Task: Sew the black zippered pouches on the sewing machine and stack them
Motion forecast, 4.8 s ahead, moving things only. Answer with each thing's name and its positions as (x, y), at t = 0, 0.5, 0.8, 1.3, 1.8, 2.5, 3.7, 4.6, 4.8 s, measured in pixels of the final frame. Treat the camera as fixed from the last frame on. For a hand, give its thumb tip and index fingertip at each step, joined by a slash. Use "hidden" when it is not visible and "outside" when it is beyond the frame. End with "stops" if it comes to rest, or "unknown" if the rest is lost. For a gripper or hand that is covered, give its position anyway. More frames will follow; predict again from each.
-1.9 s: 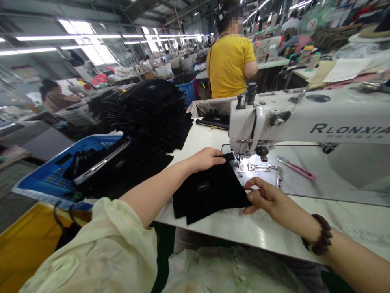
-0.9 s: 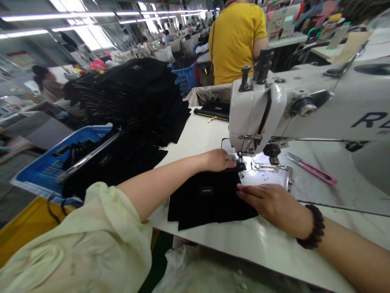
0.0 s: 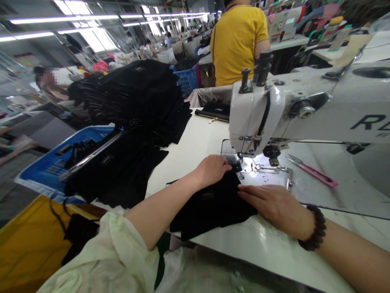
black zippered pouch: (212, 202) (214, 181) (218, 177) (218, 178) (217, 176) (214, 177) (210, 165) (206, 164) (210, 165)
left hand: (231, 166)/(227, 169) (229, 151)/(225, 154) (236, 152)/(236, 152) (237, 152)/(239, 153) (236, 153)/(240, 155) (237, 155)/(240, 156) (234, 186)/(239, 178) (236, 169)/(239, 170) (238, 184)/(243, 180)
right hand: (254, 197)/(238, 193) (250, 181)/(235, 175) (253, 183)/(240, 177) (254, 188)/(240, 180) (250, 189)/(237, 180) (249, 188)/(236, 181) (287, 198)/(283, 190) (241, 189)/(240, 189) (242, 192)/(244, 195)

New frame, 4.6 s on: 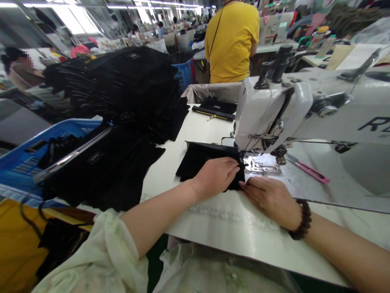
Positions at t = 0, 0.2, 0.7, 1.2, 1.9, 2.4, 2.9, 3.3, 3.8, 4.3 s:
black zippered pouch: (208, 163) (211, 164) (212, 165) (212, 157) (212, 158) (212, 157) (212, 147) (212, 143) stops
left hand: (240, 168)/(241, 168) (241, 182)/(244, 178) (242, 187)/(246, 183) (240, 179)/(244, 177) (240, 183)/(241, 182) (237, 184)/(240, 181) (236, 170)/(239, 168) (237, 163)/(239, 163) (237, 162)/(239, 163) (226, 155)/(229, 148)
right hand: (244, 187)/(242, 187) (244, 190)/(245, 193) (247, 198)/(248, 198) (244, 194)/(244, 188) (247, 200)/(243, 191) (247, 197)/(244, 186) (246, 191)/(244, 181) stops

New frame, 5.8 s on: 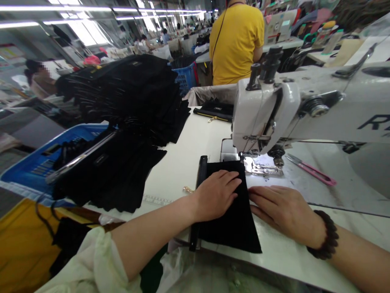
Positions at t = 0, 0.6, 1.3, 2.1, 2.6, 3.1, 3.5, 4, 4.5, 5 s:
black zippered pouch: (225, 205) (225, 203) (222, 195) (221, 198) (220, 197) (221, 192) (221, 178) (221, 161) (222, 149) (220, 143)
left hand: (237, 193)/(242, 182) (234, 191)/(243, 180) (225, 223)/(241, 216) (241, 251)/(245, 238) (241, 252)/(245, 241) (235, 248)/(243, 236) (233, 221)/(241, 212) (231, 193)/(238, 189) (231, 177)/(239, 172) (233, 165)/(238, 161)
right hand: (251, 204)/(250, 199) (265, 225)/(249, 220) (260, 264)/(245, 251) (261, 257)/(256, 265) (261, 253)/(252, 242) (256, 244)/(257, 259) (255, 230)/(245, 221) (247, 201)/(244, 196) (244, 188)/(243, 177) (244, 187)/(243, 178)

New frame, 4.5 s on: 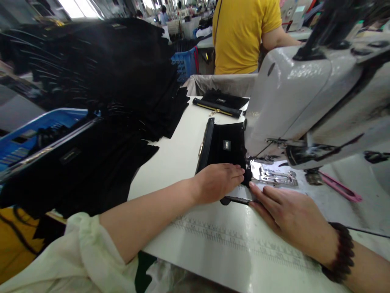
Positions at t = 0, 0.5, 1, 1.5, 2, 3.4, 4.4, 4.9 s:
black zippered pouch: (225, 150) (224, 141) (223, 140) (208, 179) (208, 184) (212, 189) (213, 169) (214, 167)
left hand: (236, 184)/(244, 179) (237, 169)/(243, 164) (238, 168)/(243, 163) (246, 230)/(245, 212) (243, 228)/(244, 203) (256, 225)/(256, 209) (241, 197)/(250, 191) (239, 195)/(246, 191)
right hand: (253, 201)/(250, 185) (254, 201)/(250, 186) (253, 202)/(249, 186) (261, 220)/(251, 205) (254, 221)/(243, 201) (273, 220)/(275, 228) (263, 202)/(260, 197) (284, 206)/(294, 214)

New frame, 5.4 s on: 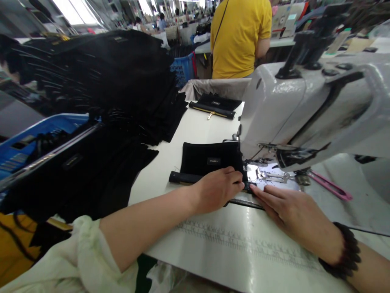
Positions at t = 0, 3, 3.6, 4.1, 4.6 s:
black zippered pouch: (84, 172) (65, 179) outside (225, 285) (214, 288)
left hand: (234, 191)/(240, 189) (26, 140)/(22, 130) unknown

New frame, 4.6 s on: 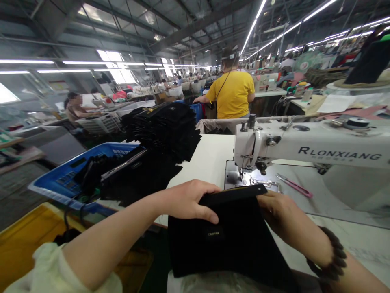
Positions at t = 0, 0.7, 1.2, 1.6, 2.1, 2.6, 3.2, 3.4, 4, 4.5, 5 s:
black zippered pouch: (222, 234) (219, 228) (216, 221) (214, 217) (209, 204) (215, 202) (216, 203) (217, 201) (219, 205) (219, 206) (222, 188)
left hand: (221, 226)/(224, 205) (215, 220)/(212, 211) (230, 191)/(228, 194) (228, 190)/(225, 191) (226, 178)/(222, 183) (234, 183)/(233, 186) (236, 184)/(234, 185) (237, 182)/(234, 185) (236, 180)/(234, 185) (235, 181)/(232, 183) (236, 170)/(232, 171)
right hand: (253, 208)/(242, 214) (242, 220)/(254, 236) (242, 217)/(253, 236) (239, 213)/(257, 229) (237, 208)/(245, 226) (248, 215)/(244, 221) (250, 211)/(248, 213) (250, 210)/(246, 209) (248, 209)/(247, 215) (249, 208)/(248, 213) (245, 193)/(244, 197)

